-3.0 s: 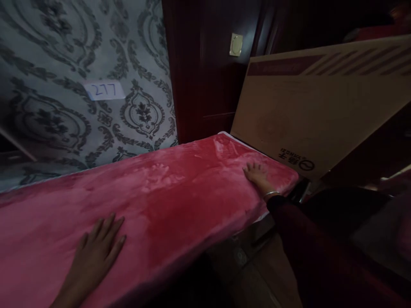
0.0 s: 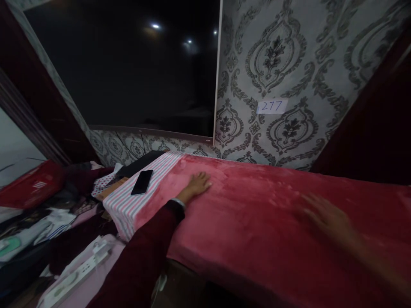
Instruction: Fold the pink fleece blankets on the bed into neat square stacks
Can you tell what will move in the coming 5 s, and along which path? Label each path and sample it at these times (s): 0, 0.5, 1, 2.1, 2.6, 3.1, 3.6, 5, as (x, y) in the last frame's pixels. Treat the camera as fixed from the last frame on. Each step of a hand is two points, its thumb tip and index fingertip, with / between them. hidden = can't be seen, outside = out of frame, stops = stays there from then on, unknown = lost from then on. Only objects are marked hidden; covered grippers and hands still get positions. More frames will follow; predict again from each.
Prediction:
left hand: (210, 183)/(209, 176) (187, 172)/(185, 167) (217, 170)/(217, 164) (236, 174)/(236, 167) (190, 165)/(189, 162) (174, 198)/(173, 187) (149, 220)/(150, 208) (222, 209)/(220, 193)
right hand: (295, 204)/(288, 195) (258, 201)/(256, 192) (258, 201)/(256, 191) (256, 199)/(255, 189) (256, 199)/(254, 190) (259, 200)/(256, 191) (260, 207)/(258, 197) (263, 228)/(261, 212)

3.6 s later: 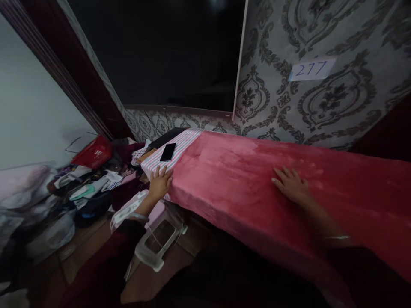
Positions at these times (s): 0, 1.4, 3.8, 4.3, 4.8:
left hand: (173, 178)/(174, 170) (234, 176)/(233, 164) unknown
right hand: (272, 178)/(272, 170) (270, 193)/(272, 181) outside outside (377, 181)/(373, 167)

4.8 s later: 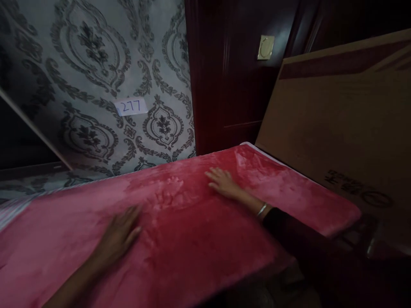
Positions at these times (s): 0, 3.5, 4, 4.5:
left hand: (135, 228)/(141, 210) (92, 270)/(99, 243) outside outside
right hand: (209, 185)/(205, 174) (169, 236)/(165, 220) unknown

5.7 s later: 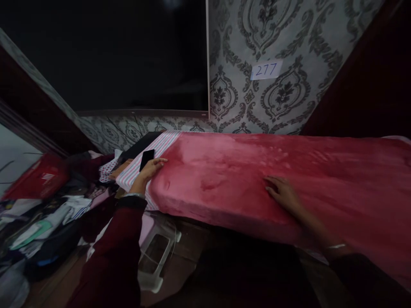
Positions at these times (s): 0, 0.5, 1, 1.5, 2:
left hand: (167, 164)/(167, 163) (158, 150)/(156, 146) (156, 144)/(155, 139) (158, 147)/(156, 143) (160, 157)/(159, 154)
right hand: (266, 186)/(262, 179) (257, 184)/(258, 171) (251, 181)/(250, 171) (261, 172)/(257, 175) (270, 166)/(268, 168)

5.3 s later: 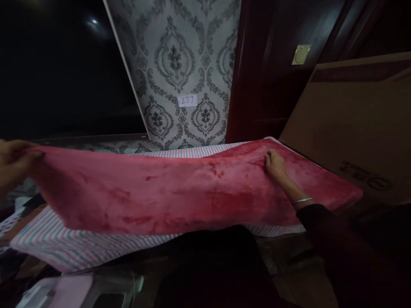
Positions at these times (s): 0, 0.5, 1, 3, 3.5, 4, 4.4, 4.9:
pink fleece blanket: (218, 187) (209, 167) (211, 164) (211, 174) (217, 173) (219, 172) (213, 168) (211, 179)
right hand: (266, 156)/(263, 156) (298, 122)/(298, 116) unknown

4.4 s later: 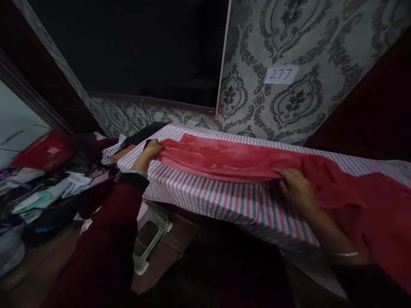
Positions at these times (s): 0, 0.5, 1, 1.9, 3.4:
pink fleece blanket: (289, 169) (279, 181) (279, 182) (281, 182) (260, 185)
left hand: (165, 149)/(161, 144) (163, 165)/(158, 166) (161, 167)/(155, 168) (160, 169)/(155, 170) (178, 139)/(176, 141)
right hand: (280, 179)/(270, 170) (266, 207)/(258, 200) (278, 210)/(267, 205) (275, 210)/(268, 203) (253, 155)/(251, 150)

